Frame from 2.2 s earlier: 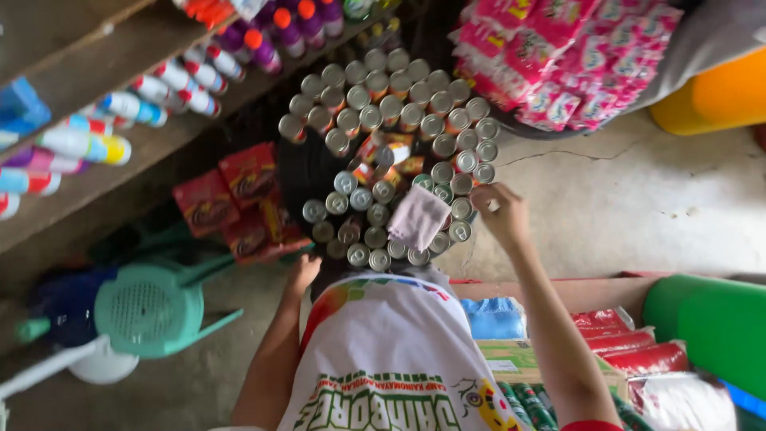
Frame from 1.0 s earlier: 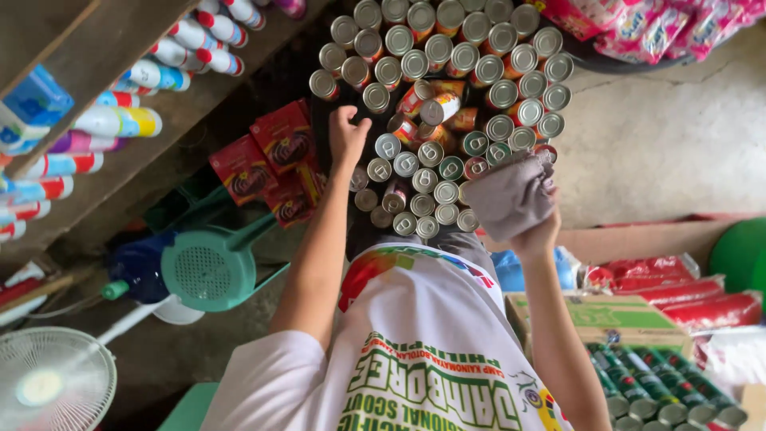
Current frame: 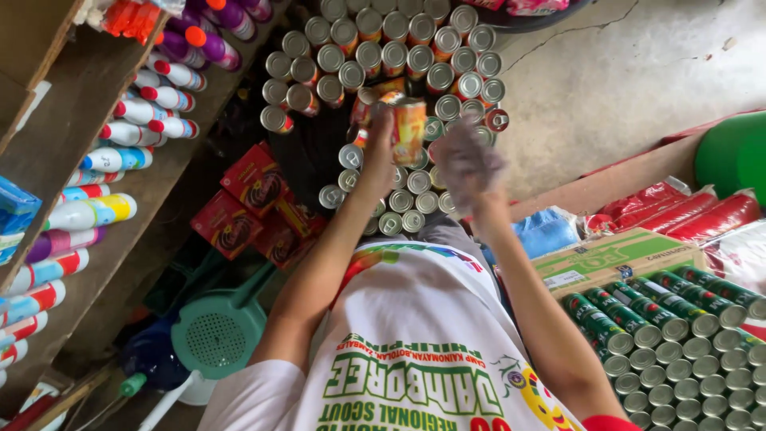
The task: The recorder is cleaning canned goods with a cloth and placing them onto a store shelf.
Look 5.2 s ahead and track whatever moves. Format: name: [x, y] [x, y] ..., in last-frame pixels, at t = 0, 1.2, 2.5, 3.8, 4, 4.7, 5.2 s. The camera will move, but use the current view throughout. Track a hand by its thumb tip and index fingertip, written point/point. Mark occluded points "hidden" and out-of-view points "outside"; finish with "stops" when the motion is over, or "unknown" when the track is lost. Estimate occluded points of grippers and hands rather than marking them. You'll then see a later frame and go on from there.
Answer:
pale lilac cloth: [467, 164] [493, 132] [507, 98] [455, 173] [507, 130] [491, 128] [499, 116]
orange and red labelled can: [407, 131] [458, 120] [453, 130] [445, 115] [463, 134] [455, 115] [460, 127]
left hand: [384, 112]/[403, 106] [449, 96]/[483, 103] [460, 131]/[472, 108] [422, 102]/[465, 113] [478, 155]/[479, 116] [465, 142]/[462, 90] [469, 140]/[470, 106]
right hand: [471, 174]/[469, 143] [476, 150]/[503, 105] [464, 140]/[485, 98] [446, 192]/[457, 157] [466, 166]/[490, 122] [489, 161]/[483, 117] [490, 117]/[480, 106]

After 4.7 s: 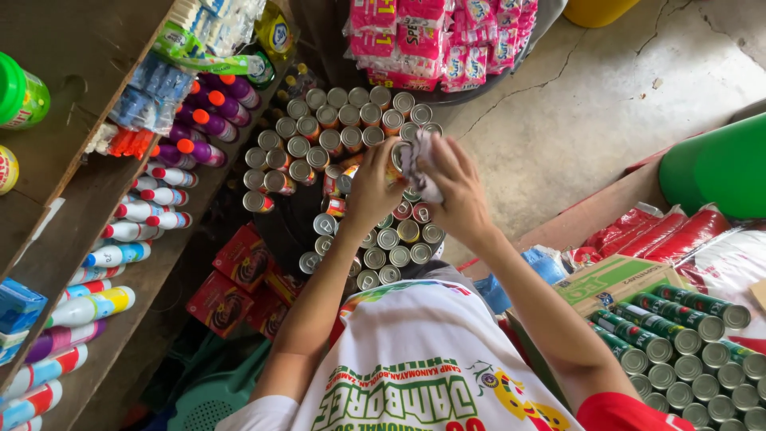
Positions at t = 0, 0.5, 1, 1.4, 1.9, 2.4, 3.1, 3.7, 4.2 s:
pale lilac cloth: [423, 165] [439, 155] [407, 178] [402, 179] [411, 172] [413, 177] [426, 173] [429, 166] [434, 157]
orange and red labelled can: [401, 159] [408, 169] [384, 146] [379, 149] [381, 145] [386, 142] [393, 143] [396, 136] [401, 134]
left hand: [412, 181]/[399, 138] [413, 178]/[411, 150] [368, 140]/[403, 143] [364, 142]/[396, 141] [362, 136]/[394, 135] [367, 134]/[397, 133] [379, 136]/[398, 134] [378, 129]/[403, 127] [383, 127]/[409, 124]
right hand: [435, 194]/[419, 158] [435, 157]/[427, 149] [415, 215]/[405, 165] [413, 216]/[394, 171] [413, 206]/[399, 160] [419, 210]/[400, 167] [430, 200]/[416, 158] [429, 197]/[417, 154] [437, 186]/[425, 142]

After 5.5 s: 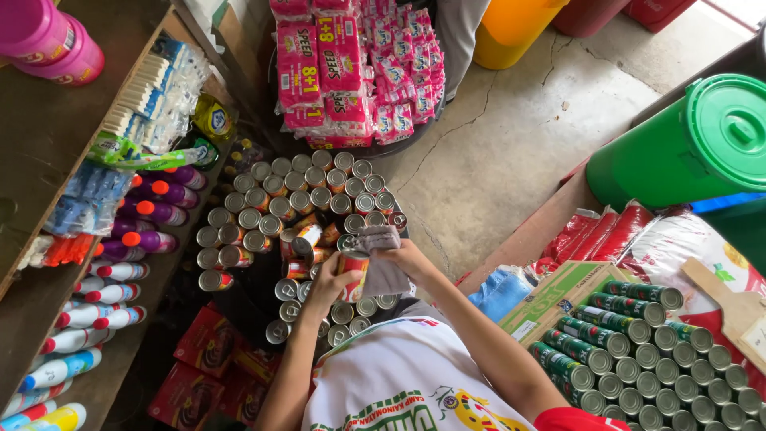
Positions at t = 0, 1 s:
orange and red labelled can: [352, 277] [291, 278]
left hand: [357, 272]/[359, 258] [271, 282]/[278, 249]
right hand: [377, 253]/[371, 245] [340, 269]/[333, 264]

